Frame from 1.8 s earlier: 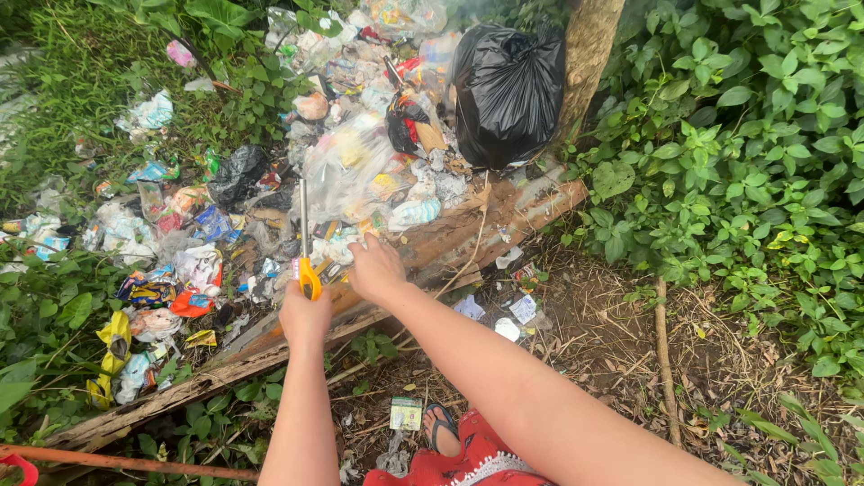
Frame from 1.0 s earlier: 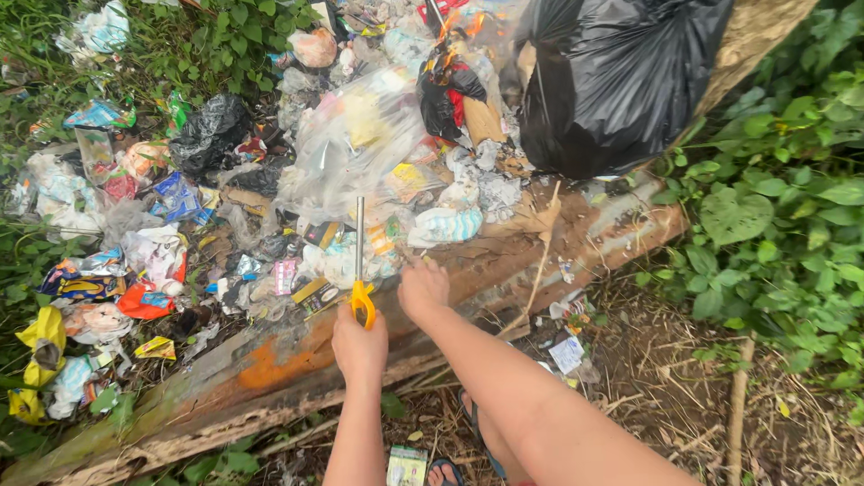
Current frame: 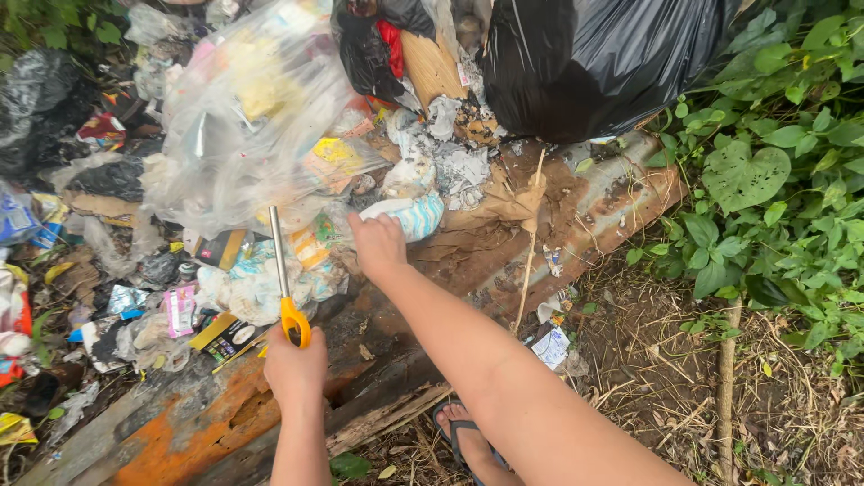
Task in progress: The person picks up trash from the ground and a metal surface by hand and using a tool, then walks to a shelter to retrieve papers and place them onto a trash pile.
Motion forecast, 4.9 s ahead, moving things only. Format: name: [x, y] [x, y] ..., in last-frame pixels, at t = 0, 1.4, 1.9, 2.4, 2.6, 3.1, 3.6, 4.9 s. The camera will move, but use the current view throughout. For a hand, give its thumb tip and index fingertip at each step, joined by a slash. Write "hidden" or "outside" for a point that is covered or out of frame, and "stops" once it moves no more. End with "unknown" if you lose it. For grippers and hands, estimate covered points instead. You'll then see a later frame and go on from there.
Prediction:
yellow long-nosed utility lighter: [289, 308] [193, 325] [215, 144] [228, 181] [216, 185] [149, 270] [160, 361] [202, 367]
white diaper with blue stripes: [409, 216] hidden outside outside stops
left hand: [315, 330]/[287, 327] [244, 365]/[204, 365] [273, 212]/[221, 213] [281, 238]/[230, 237] [271, 246]/[218, 241] [219, 313]/[166, 308] [221, 387]/[178, 388] [247, 389]/[213, 389]
right hand: [365, 240]/[356, 226] [279, 226]/[274, 191] outside outside outside [267, 159]/[278, 137] [263, 286]/[264, 276] [271, 272]/[269, 269]

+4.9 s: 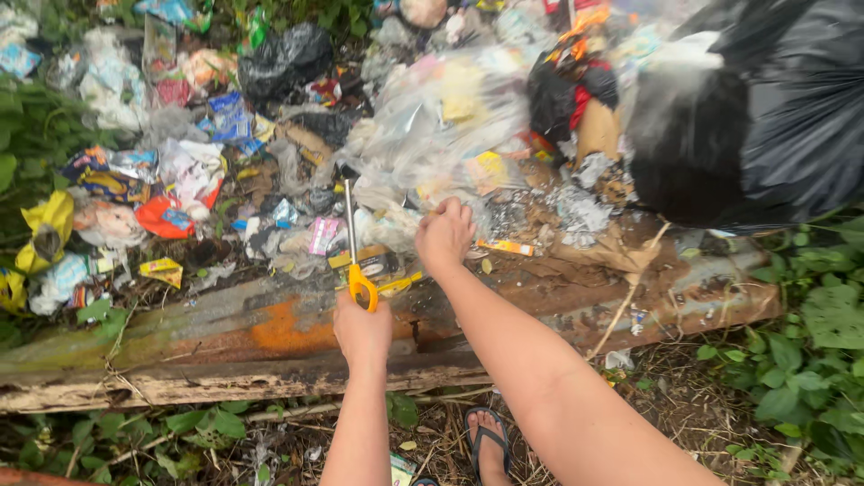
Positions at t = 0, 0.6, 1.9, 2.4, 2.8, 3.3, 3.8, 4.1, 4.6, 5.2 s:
yellow long-nosed utility lighter: [356, 273] [338, 218] [417, 61] [391, 91] [404, 141] [422, 168] [481, 128] [494, 135] [477, 137] [449, 132]
crumpled white diaper: [390, 225] hidden hidden [480, 236] [480, 249] [481, 264] outside [608, 52] [610, 85] [610, 85]
left hand: [379, 302]/[354, 292] [373, 263]/[338, 251] [404, 127]/[362, 90] [384, 149]/[350, 125] [408, 192]/[375, 173] [424, 211]/[395, 194] [483, 176]/[452, 158] [494, 178]/[463, 159] [483, 191]/[444, 167] [457, 206]/[412, 168]
right hand: [423, 230]/[422, 227] [462, 133]/[463, 129] [571, 40]/[576, 42] [590, 82]/[590, 79] [569, 135]/[568, 134] [559, 158]/[566, 165] outside [721, 28]/[722, 22] [619, 118]/[623, 105] [627, 125]/[634, 107]

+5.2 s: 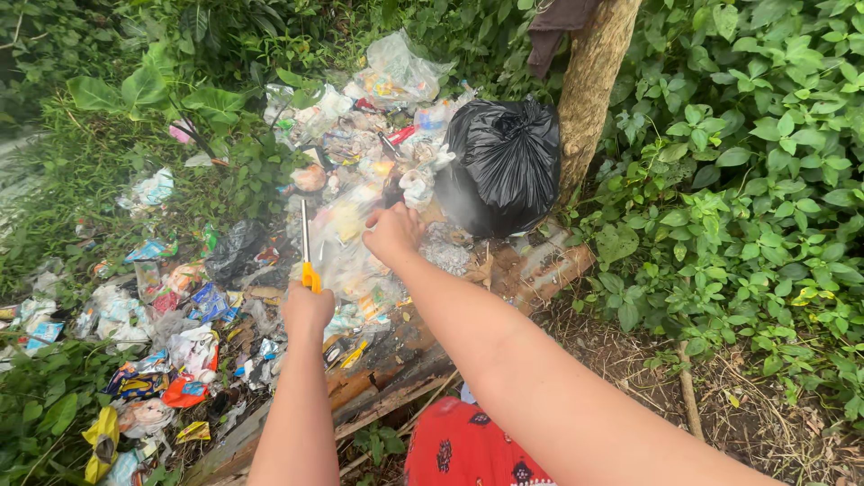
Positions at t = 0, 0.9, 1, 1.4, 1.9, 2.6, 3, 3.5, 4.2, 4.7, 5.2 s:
yellow long-nosed utility lighter: [308, 267] [290, 298] [290, 302] [261, 325] [278, 354] [426, 295] [353, 305] [265, 344] [408, 354] [462, 382] [484, 420]
left hand: [324, 296]/[300, 289] [313, 333]/[282, 321] [313, 336]/[281, 324] [293, 360]/[254, 352] [306, 391]/[268, 374] [439, 339]/[409, 311] [373, 346]/[341, 326] [294, 379]/[253, 368] [420, 393]/[395, 371] [472, 415]/[450, 396] [489, 443]/[476, 435]
right hand: [369, 236]/[371, 227] [352, 294]/[361, 257] [353, 298]/[361, 260] [335, 319]/[338, 263] [372, 341]/[367, 297] [496, 333]/[515, 289] [436, 333]/[446, 290] [351, 345]/[347, 303] [476, 382]/[488, 347] [520, 436]/[529, 403] [537, 467]/[539, 441]

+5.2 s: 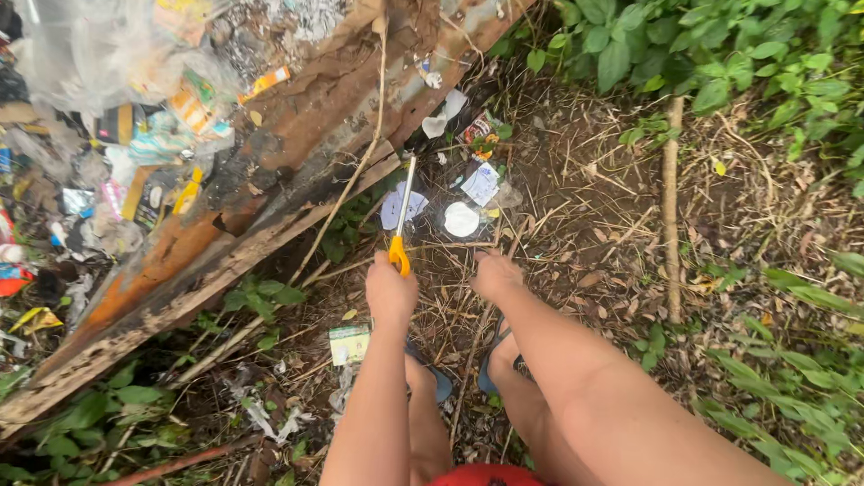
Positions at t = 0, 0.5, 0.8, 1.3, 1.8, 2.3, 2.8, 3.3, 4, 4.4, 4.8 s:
yellow long-nosed utility lighter: [398, 243] [411, 229] [402, 226] [400, 221] [413, 231] [403, 214] [43, 79] outside outside [15, 9] [283, 98]
pale blue paper: [401, 207] [401, 207] [401, 207] [399, 208] [406, 211] [384, 191] [212, 115] [99, 55] outside outside outside
left hand: [407, 271]/[389, 264] [411, 254]/[401, 237] [404, 252]/[396, 235] [406, 246]/[399, 228] [416, 253]/[403, 236] [405, 254]/[399, 225] [111, 168]/[90, 110] outside outside [91, 96]/[83, 59] [308, 158]/[303, 128]
right hand: [473, 285]/[477, 254] [464, 240]/[467, 223] [472, 204]/[477, 201] [467, 207]/[469, 195] [471, 214]/[477, 191] [473, 205]/[485, 178] [257, 133]/[261, 99] outside outside [255, 26]/outside [432, 137]/[449, 120]

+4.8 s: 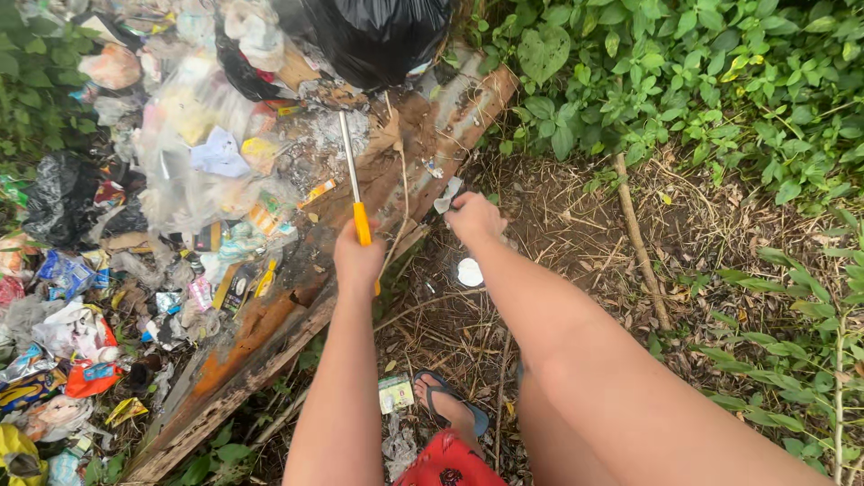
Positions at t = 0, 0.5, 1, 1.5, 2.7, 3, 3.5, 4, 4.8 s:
yellow long-nosed utility lighter: [359, 211] [437, 231] [461, 258] [456, 253] [454, 255] [433, 245] [243, 256] [176, 273] [112, 190]
blue and white Nestea sachet: hidden [491, 240] [491, 240] [491, 240] [529, 246] [511, 249] hidden hidden hidden
red and orange snack wrapper: [476, 212] [476, 212] [475, 215] [473, 201] [511, 242] [504, 226] [344, 198] [286, 253] outside
left hand: [377, 243]/[371, 226] [449, 251]/[444, 238] [470, 272]/[460, 262] [466, 267]/[456, 256] [467, 272]/[456, 264] [450, 258]/[434, 248] [282, 280]/[245, 272] [226, 292]/[191, 286] [174, 216]/[135, 213]
right hand: [448, 217]/[457, 204] [490, 238]/[496, 232] [485, 212]/[489, 197] [485, 198]/[485, 196] [524, 259]/[529, 257] [511, 243]/[530, 236] [364, 190]/[374, 181] [300, 236]/[300, 214] [172, 84]/[186, 64]

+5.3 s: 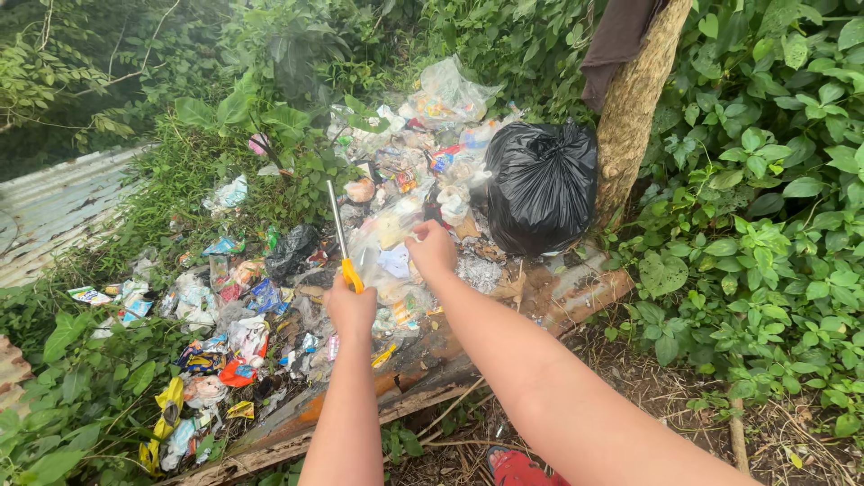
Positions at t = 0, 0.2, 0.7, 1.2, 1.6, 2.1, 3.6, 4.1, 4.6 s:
yellow long-nosed utility lighter: [347, 265] [349, 268] [368, 284] [533, 269] [853, 306] outside hidden hidden hidden
left hand: [369, 291]/[348, 276] [372, 297]/[353, 284] [388, 315]/[369, 304] [530, 306]/[520, 283] [819, 348]/[817, 321] outside outside unknown
right hand: [406, 241]/[418, 232] [408, 244]/[419, 234] [426, 269]/[443, 249] [596, 311]/[647, 285] outside outside unknown

